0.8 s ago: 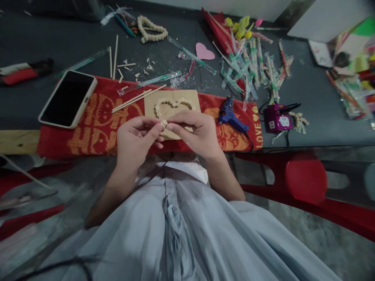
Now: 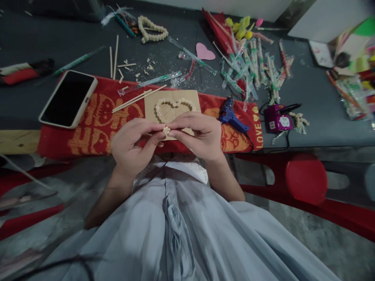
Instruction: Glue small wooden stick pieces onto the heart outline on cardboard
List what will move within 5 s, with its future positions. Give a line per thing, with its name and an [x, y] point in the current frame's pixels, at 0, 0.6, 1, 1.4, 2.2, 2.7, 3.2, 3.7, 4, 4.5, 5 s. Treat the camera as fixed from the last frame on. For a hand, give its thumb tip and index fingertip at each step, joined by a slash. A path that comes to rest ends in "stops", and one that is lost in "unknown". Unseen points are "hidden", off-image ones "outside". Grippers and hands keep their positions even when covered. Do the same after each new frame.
small cluster of wooden stick pieces: [166, 130] [166, 131] [164, 125] [165, 123] [164, 125] [163, 122] [167, 124] [180, 144] [178, 146] [176, 140] [183, 139]
left hand: [164, 133]/[164, 128] [163, 133]/[161, 130] [164, 127]/[160, 124] [167, 123]/[162, 124] [167, 124]/[165, 127] [167, 120]/[166, 123] [171, 123]/[169, 125] [179, 146]/[180, 145] [179, 148]/[179, 146] [176, 142]/[176, 139] [184, 140]/[182, 142]
right hand: [165, 134]/[162, 130] [165, 136]/[162, 131] [165, 132]/[161, 127] [168, 125]/[163, 124] [170, 125]/[166, 130] [180, 122]/[180, 125] [223, 125]/[222, 132] [216, 129]/[213, 129] [184, 132]/[180, 121] [188, 143]/[185, 147] [194, 140]/[188, 138]

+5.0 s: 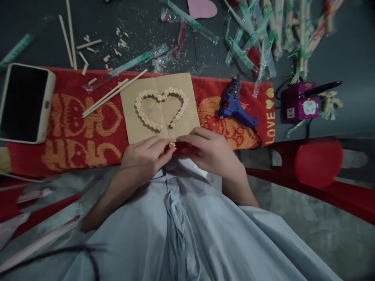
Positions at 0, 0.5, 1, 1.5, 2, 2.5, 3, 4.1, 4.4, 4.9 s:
small cluster of wooden stick pieces: [172, 145] [170, 149] [175, 134] [172, 132] [168, 130] [170, 129] [171, 129] [176, 125] stops
left hand: [173, 149]/[171, 147] [171, 148]/[168, 151] [156, 137]/[159, 129] [155, 138]/[160, 129] [156, 137]/[159, 130] [155, 136]/[160, 127] [160, 135]/[166, 127] [167, 129]/[165, 130] stops
right hand: [185, 148]/[178, 144] [169, 153]/[165, 151] [176, 136]/[173, 134] [173, 132]/[169, 131] [169, 131]/[166, 127] [168, 131]/[165, 126] [169, 128]/[167, 126] [178, 124]/[170, 124] stops

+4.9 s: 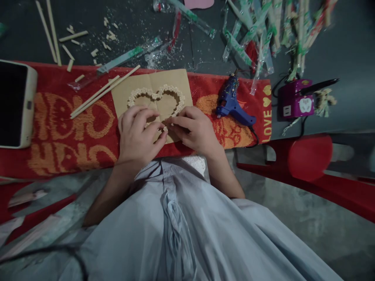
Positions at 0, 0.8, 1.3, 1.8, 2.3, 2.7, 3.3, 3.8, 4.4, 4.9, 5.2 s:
small cluster of wooden stick pieces: [172, 125] [166, 128] [165, 129] [165, 129] [165, 137] [158, 144] [152, 139] [152, 143] stops
left hand: [162, 131]/[162, 131] [161, 132]/[163, 130] [161, 131]/[163, 130] [161, 132]/[164, 130] [159, 139]/[164, 137] [151, 144]/[157, 143] [129, 142]/[138, 134] [123, 149]/[132, 141] [125, 148]/[134, 140] [127, 140]/[136, 127] [129, 134]/[138, 117]
right hand: [172, 125]/[165, 123] [172, 127]/[167, 124] [175, 125]/[169, 129] [173, 127]/[169, 127] [166, 141]/[164, 137] [158, 148]/[156, 144] [153, 142]/[150, 140] [153, 144]/[150, 143] [155, 145]/[153, 144] stops

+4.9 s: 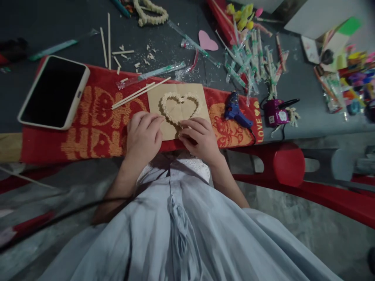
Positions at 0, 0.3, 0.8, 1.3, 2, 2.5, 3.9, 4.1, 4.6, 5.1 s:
small cluster of wooden stick pieces: [180, 134] [178, 135] [182, 136] [183, 136] [202, 112] [202, 114] [193, 127] stops
left hand: [158, 129]/[166, 120] [161, 125]/[168, 112] [160, 124]/[167, 111] [161, 125]/[167, 110] [159, 127]/[168, 104] [155, 131]/[169, 101] [162, 127]/[171, 111] stops
right hand: [181, 136]/[178, 135] [181, 136]/[179, 136] [183, 139]/[180, 135] [183, 137]/[181, 134] [202, 117]/[202, 109] [203, 118]/[200, 110] [194, 129]/[193, 125] stops

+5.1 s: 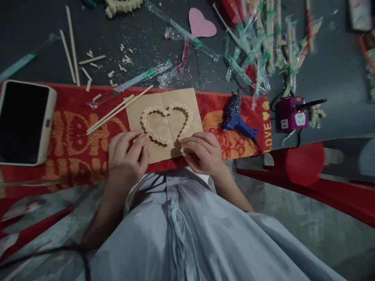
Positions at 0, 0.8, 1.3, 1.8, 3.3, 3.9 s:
small cluster of wooden stick pieces: [182, 151] [176, 161] [174, 158] [175, 158] [180, 148] hidden
left hand: [145, 149]/[151, 133] [145, 149]/[152, 135] [146, 148]/[153, 136] [150, 151]/[159, 138] [164, 148]/[169, 142] [163, 148]/[168, 142]
right hand: [183, 153]/[180, 148] [175, 161]/[174, 158] [174, 160]/[171, 156] [176, 159]/[175, 156] [184, 149]/[180, 147] [179, 145]/[172, 140]

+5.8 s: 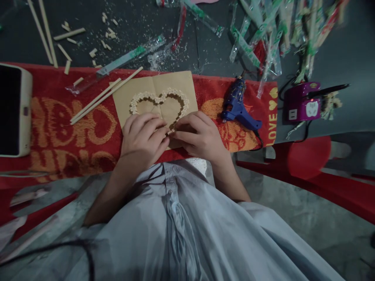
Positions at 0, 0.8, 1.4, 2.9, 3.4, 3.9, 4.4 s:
left hand: [167, 138]/[171, 131] [155, 140]/[159, 138] [153, 141]/[158, 139] [153, 142]/[157, 140] [163, 138]/[166, 131] [164, 138]/[167, 131] [134, 129]/[139, 123]
right hand: [177, 134]/[170, 136] [179, 135]/[169, 137] [179, 135]/[169, 137] [181, 135]/[174, 136] [180, 130]/[171, 129] [179, 132]/[172, 130] [170, 129]/[169, 131]

